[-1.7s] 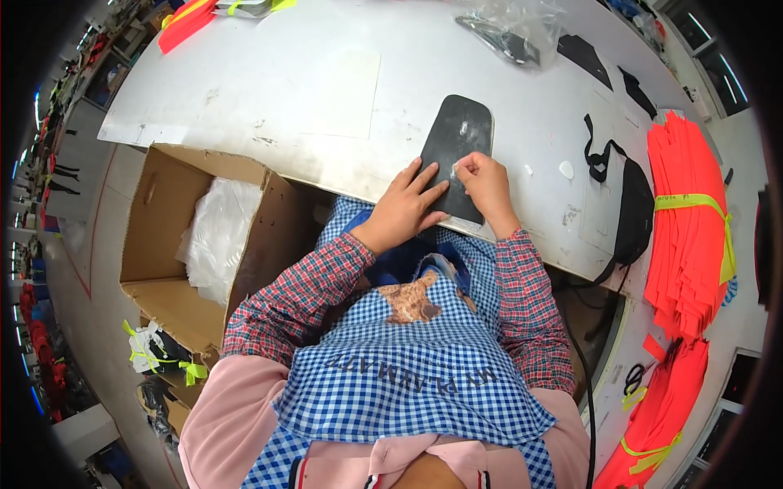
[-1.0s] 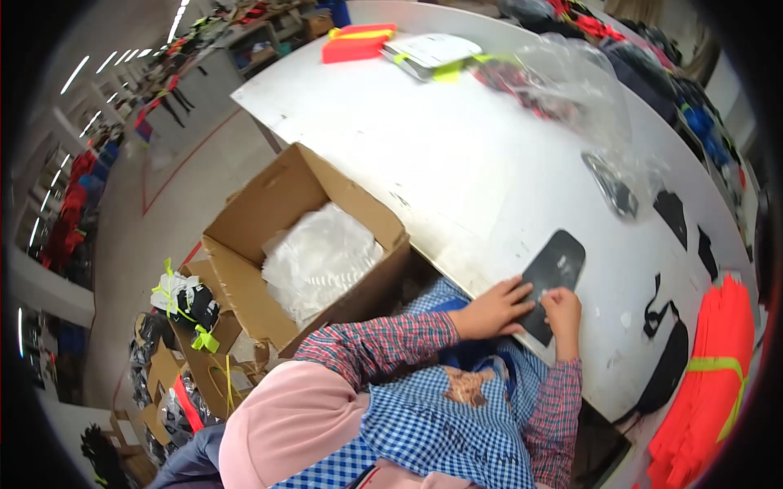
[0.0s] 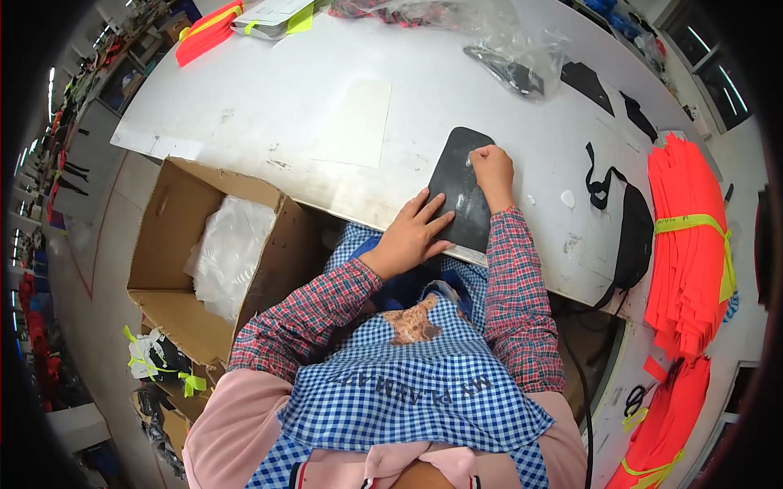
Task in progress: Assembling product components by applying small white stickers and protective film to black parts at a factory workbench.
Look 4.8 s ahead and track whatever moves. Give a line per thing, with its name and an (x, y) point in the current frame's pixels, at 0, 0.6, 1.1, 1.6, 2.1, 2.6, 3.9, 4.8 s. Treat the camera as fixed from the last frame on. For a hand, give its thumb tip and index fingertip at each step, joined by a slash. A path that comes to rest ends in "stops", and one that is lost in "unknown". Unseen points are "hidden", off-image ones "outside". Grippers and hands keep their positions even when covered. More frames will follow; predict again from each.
small white chalk piece: (470, 156) (463, 154) (482, 172) (465, 153) (467, 159) (469, 158) hidden hidden
left hand: (446, 245)/(451, 213) (443, 239)/(447, 208) (456, 243)/(455, 211) (445, 240)/(447, 208) (446, 242)/(449, 210) (451, 241)/(452, 209) (524, 303)/(540, 295) (442, 227)/(435, 196)
right hand: (472, 153)/(476, 156) (463, 151)/(469, 154) (486, 171)/(487, 173) (467, 150)/(468, 155) (468, 155)/(473, 156) (472, 154)/(477, 157) (490, 172)/(493, 173) (489, 184)/(492, 184)

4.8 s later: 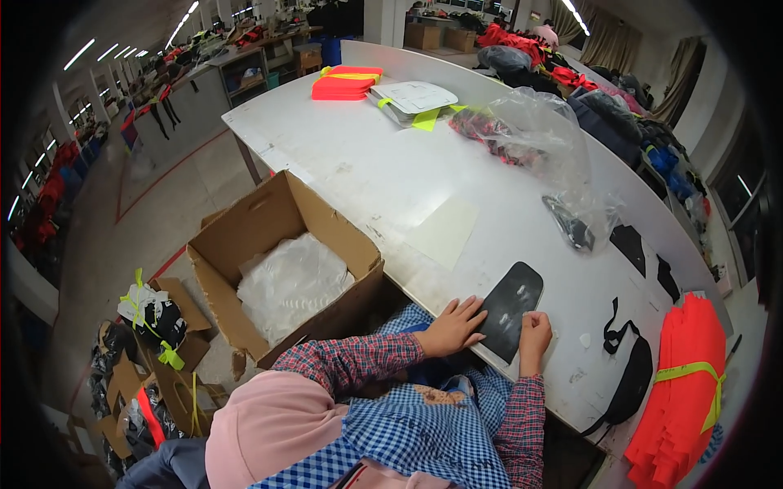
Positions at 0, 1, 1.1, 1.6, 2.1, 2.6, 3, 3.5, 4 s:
black template with two slots: (509, 309) (515, 310) (520, 310) (539, 318) (544, 315) (498, 326) (522, 321) stops
translucent plastic sheet: hidden hidden (490, 341) (500, 324) (506, 314) (514, 306) (499, 315) (499, 312) (499, 283)
left hand: (480, 337)/(484, 311) (480, 329)/(485, 305) (479, 322)/(484, 302) (487, 335)/(491, 324) (487, 321)/(486, 316) (488, 317)/(490, 315) (487, 321)/(489, 314) (483, 329)/(484, 326) (475, 273)/(473, 270)
right hand: (527, 315)/(529, 316) (522, 314)/(522, 314) (532, 313)/(531, 315) (552, 326)/(549, 324) (553, 336)/(544, 328) (515, 338)/(507, 332) (507, 347)/(524, 333) (528, 341)/(521, 335) (519, 345)/(520, 333)

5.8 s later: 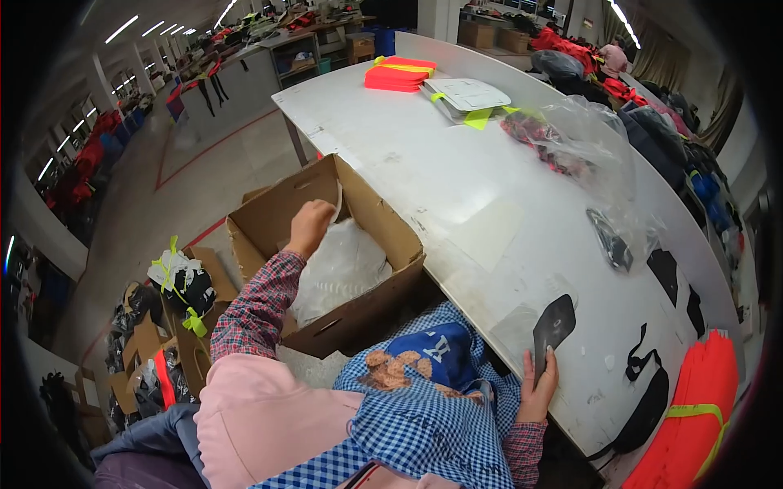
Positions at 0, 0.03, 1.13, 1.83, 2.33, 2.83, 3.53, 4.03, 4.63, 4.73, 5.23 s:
black template with two slots: (552, 332) (552, 332) (546, 330) (544, 333) (544, 328) (544, 323) stops
translucent plastic sheet: (338, 203) (345, 208) (337, 262) stops
left hand: (326, 212)/(326, 210) (331, 224)/(333, 223) (440, 280)/(446, 271) (489, 338)/(505, 325) (490, 335)/(505, 310) (495, 344)/(511, 325) (494, 341)/(507, 323) (494, 340)/(507, 325) (496, 342)/(506, 326) (500, 340)/(509, 323) (527, 316)/(539, 300)

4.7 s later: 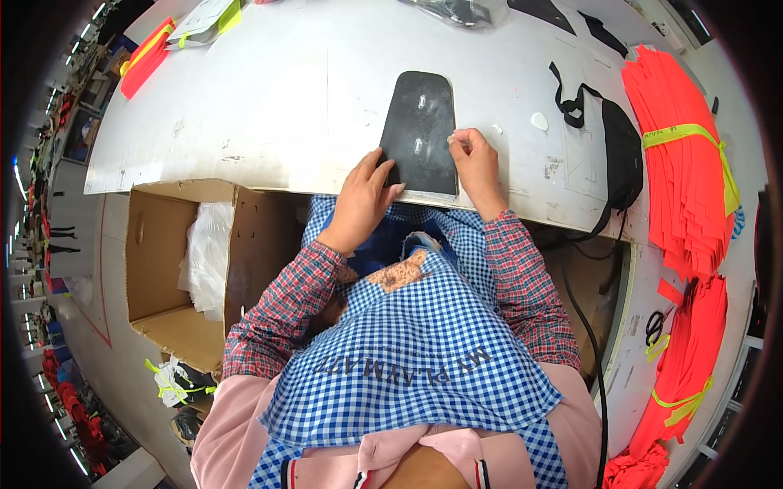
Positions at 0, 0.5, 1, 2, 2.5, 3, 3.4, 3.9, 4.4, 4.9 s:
small white chalk piece: (450, 138) (450, 138) (450, 138) (421, 141) (424, 140) (429, 104) (425, 104) (454, 115) (435, 130) (421, 132)
left hand: (394, 185)/(389, 161) (405, 137)/(404, 113) (406, 141)/(404, 118) (403, 142)/(407, 120) (404, 141)/(409, 119) (404, 144)/(409, 121) (404, 145)/(408, 122) (403, 144)/(406, 120) (401, 152)/(405, 126) (398, 148)/(402, 122)
right hand: (451, 140)/(455, 138) (451, 139)/(455, 138) (451, 139)/(454, 137) (423, 140)/(427, 140) (424, 142)/(431, 143) (428, 103)/(434, 106) (423, 99)/(431, 103) (444, 115)/(450, 116) (437, 131)/(444, 129) (426, 129)/(431, 129)

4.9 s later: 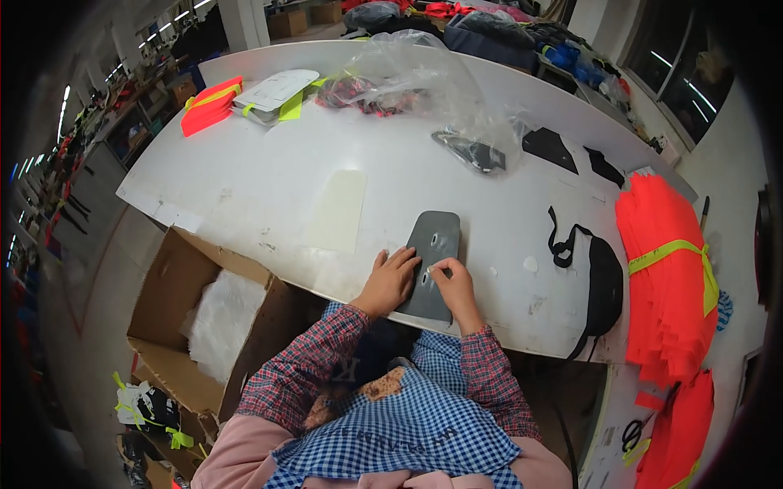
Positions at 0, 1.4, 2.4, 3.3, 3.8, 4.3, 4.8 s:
black template with two slots: (432, 264) (437, 295) (452, 293) (449, 289) (448, 287) (448, 288) (432, 273)
small white chalk piece: (431, 269) (450, 300) (465, 296) hidden hidden hidden (436, 272)
translucent plastic sheet: hidden (429, 267) (427, 271) (171, 249) (225, 319) (234, 318) (234, 318)
left hand: (409, 279)/(417, 258) (413, 288)/(418, 284) (420, 304)/(424, 289) (147, 276)/(150, 275) (241, 352)/(235, 345) (315, 295)/(315, 277) (406, 312)/(406, 283)
right hand: (435, 267)/(440, 267) (454, 302)/(450, 307) (468, 300)/(457, 294) (459, 308)/(453, 293) (462, 295)/(452, 292) (464, 297)/(455, 292) (437, 274)/(441, 274)

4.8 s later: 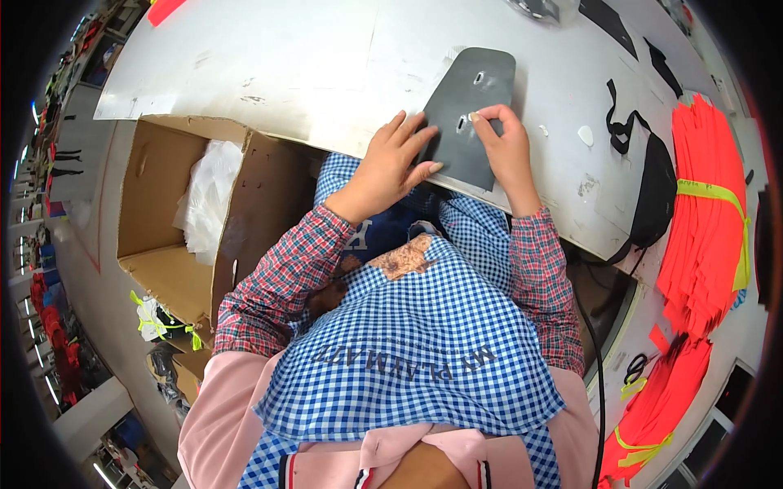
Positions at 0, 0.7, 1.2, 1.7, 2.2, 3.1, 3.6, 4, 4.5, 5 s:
small white chalk piece: (472, 116) (489, 123) (491, 125) (492, 120) (484, 120) (491, 115) (463, 122) (460, 126) (467, 112) (471, 82)
left hand: (432, 164)/(433, 126) (424, 170)/(428, 137) (447, 126)/(443, 95) (448, 120)/(454, 95) stops
right hand: (474, 119)/(478, 120) (492, 125)/(497, 127) (492, 126)/(498, 127) (493, 123)/(498, 125) (486, 121)/(488, 124) (493, 117)/(498, 119) (467, 124)/(471, 126) (461, 127)/(467, 130) (470, 112)/(472, 115) (473, 76)/(480, 80)

